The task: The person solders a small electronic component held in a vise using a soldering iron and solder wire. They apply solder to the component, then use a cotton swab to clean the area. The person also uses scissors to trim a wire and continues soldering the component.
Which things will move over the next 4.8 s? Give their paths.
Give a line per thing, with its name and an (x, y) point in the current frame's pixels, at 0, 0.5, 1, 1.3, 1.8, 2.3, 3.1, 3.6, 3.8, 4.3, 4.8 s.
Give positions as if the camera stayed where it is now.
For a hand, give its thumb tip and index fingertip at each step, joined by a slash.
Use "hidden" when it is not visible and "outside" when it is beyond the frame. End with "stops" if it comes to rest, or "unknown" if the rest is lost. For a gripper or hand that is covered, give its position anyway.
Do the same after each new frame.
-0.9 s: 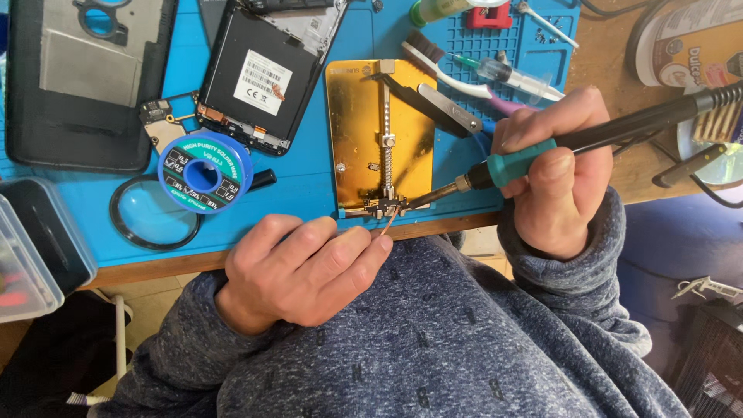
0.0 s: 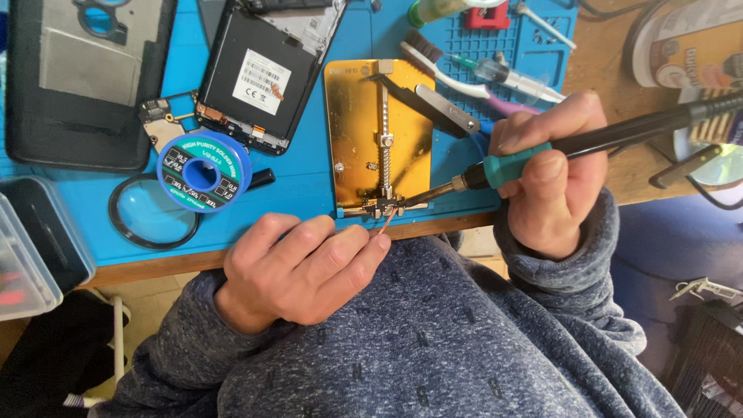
black soldering iron with teal grip: (548, 152) (547, 153) (559, 149) (597, 162) (546, 291) (509, 305) (495, 306) (494, 307) (491, 309) (491, 307) (540, 308)
thin copper desoldering braid: (387, 223) (387, 223) (387, 222) (387, 220) (391, 224) (394, 223) (396, 224) (395, 224) (395, 225) (394, 224) (397, 234)
left hand: (384, 238)/(382, 237) (384, 241)/(383, 239) (379, 244)/(382, 239) (381, 243)/(382, 238) (389, 245)/(387, 242) (396, 247)/(390, 244) (397, 247)/(395, 244) (395, 247)/(394, 245) (397, 247)/(395, 244) (397, 247)/(395, 244) (395, 256)/(394, 253)
right hand: (548, 160)/(521, 145) (543, 157)/(519, 144) (560, 155)/(528, 139) (609, 172)/(569, 143) (527, 297)/(556, 280) (496, 322)/(509, 297) (478, 323)/(496, 300) (478, 323)/(495, 299) (475, 320)/(491, 300) (474, 318)/(492, 299) (545, 330)/(561, 305)

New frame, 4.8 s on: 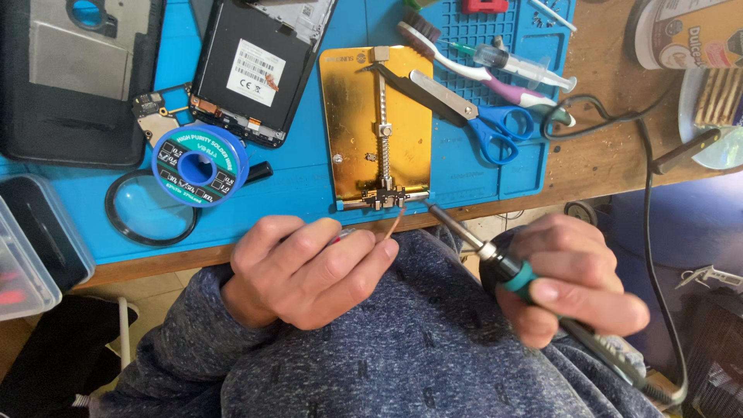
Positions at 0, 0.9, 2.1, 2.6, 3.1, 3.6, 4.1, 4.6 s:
black soldering iron with teal grip: (541, 297) (517, 251) (507, 249) (522, 250) (527, 247) (522, 247) (517, 248) (516, 248)
thin copper desoldering braid: (394, 226) (379, 211) stops
left hand: (392, 248)/(391, 245) (373, 235)/(376, 231) (382, 234)/(379, 231) stops
right hand: (547, 320)/(563, 294) (507, 261)/(514, 243) (497, 256)/(504, 242) (523, 258)/(517, 237) (501, 254)/(522, 229) (497, 251)/(515, 229) stops

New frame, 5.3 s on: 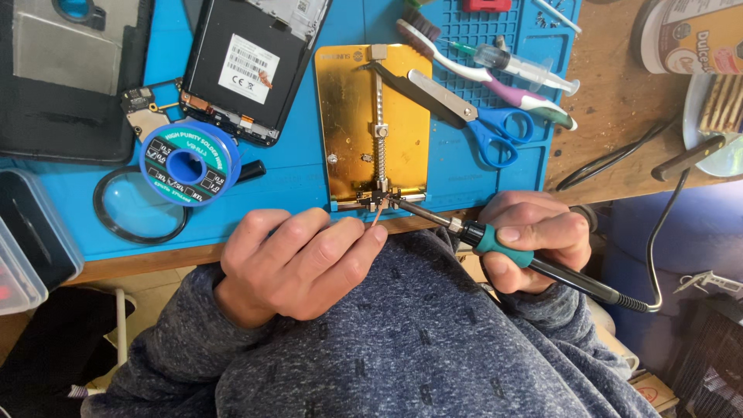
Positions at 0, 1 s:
left hand: (378, 237)/(377, 229) (394, 235)/(387, 238)

